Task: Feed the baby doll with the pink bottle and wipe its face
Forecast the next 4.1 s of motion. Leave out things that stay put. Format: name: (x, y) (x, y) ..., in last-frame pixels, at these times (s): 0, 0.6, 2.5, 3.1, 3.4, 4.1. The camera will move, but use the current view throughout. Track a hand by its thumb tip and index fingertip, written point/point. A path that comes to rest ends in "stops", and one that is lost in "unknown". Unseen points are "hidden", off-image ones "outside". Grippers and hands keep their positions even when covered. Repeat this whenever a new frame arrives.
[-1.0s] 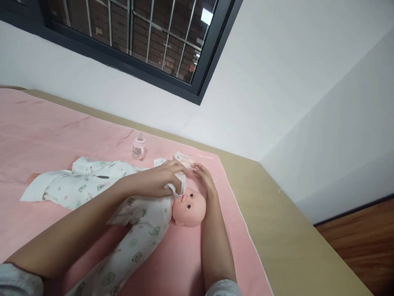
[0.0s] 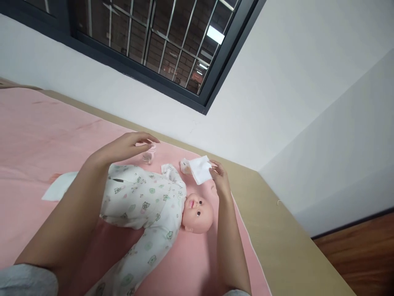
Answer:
white wipe: (201, 169) (197, 162) (195, 168) (195, 168) (195, 168) hidden
pink baby bottle: (150, 154) (150, 154) (151, 153) (173, 152) (185, 162) (188, 170)
clear bottle cap: (214, 188) (214, 188) (216, 191) (224, 176) (220, 165) (203, 162)
left hand: (154, 144)/(158, 143) (145, 148)/(149, 146) (155, 156)/(153, 145) (174, 156)/(175, 144) (178, 169)/(188, 153) (185, 177)/(189, 145)
right hand: (210, 169)/(210, 161) (202, 161)/(201, 153) (213, 191)/(226, 187) (218, 175)/(228, 172) (213, 169)/(225, 156) (187, 187)/(208, 153)

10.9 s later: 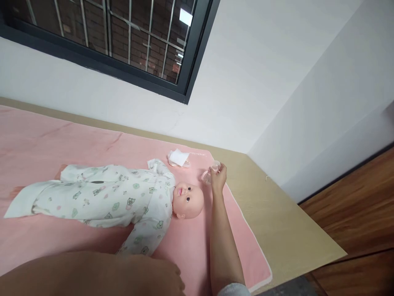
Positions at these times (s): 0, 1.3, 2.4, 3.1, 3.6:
pink baby bottle: (210, 175) (162, 168) (162, 173) (161, 174) (160, 169)
clear bottle cap: (216, 167) (177, 160) (178, 167) (177, 170) (184, 161)
left hand: outside/(187, 288) (161, 178)/(172, 162) (155, 181)/(170, 168) (156, 179)/(171, 168) (153, 175)/(170, 161)
right hand: (211, 167)/(220, 162) (165, 171)/(177, 146) (167, 174)/(172, 156) (169, 177)/(171, 158) (176, 168)/(181, 151)

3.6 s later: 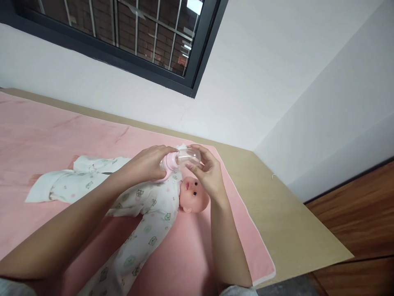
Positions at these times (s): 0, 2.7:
pink baby bottle: (169, 163) (140, 147)
clear bottle cap: (193, 156) (215, 175)
left hand: (162, 169)/(178, 156) (135, 132)/(130, 122)
right hand: (185, 163)/(190, 146) (203, 173)/(197, 169)

